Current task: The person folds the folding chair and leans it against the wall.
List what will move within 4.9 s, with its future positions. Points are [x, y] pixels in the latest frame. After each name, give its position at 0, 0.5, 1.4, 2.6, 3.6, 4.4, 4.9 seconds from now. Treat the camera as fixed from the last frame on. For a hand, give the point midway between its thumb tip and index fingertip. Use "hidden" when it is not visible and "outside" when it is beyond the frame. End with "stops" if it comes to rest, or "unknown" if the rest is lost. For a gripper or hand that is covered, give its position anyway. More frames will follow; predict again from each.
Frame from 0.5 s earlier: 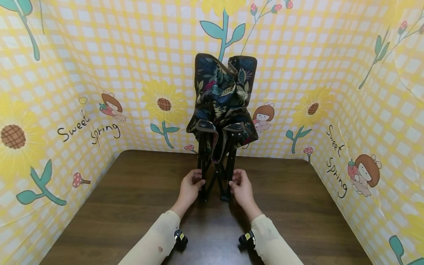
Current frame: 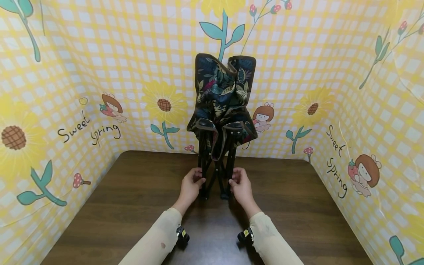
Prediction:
dark leaf-print folding chair: [221, 120] [221, 119] [221, 117] [220, 115] stops
left hand: [197, 173] [197, 172] [197, 169] [197, 165] [197, 162] stops
right hand: [224, 175] [224, 173] [223, 171] [223, 166] [222, 163] stops

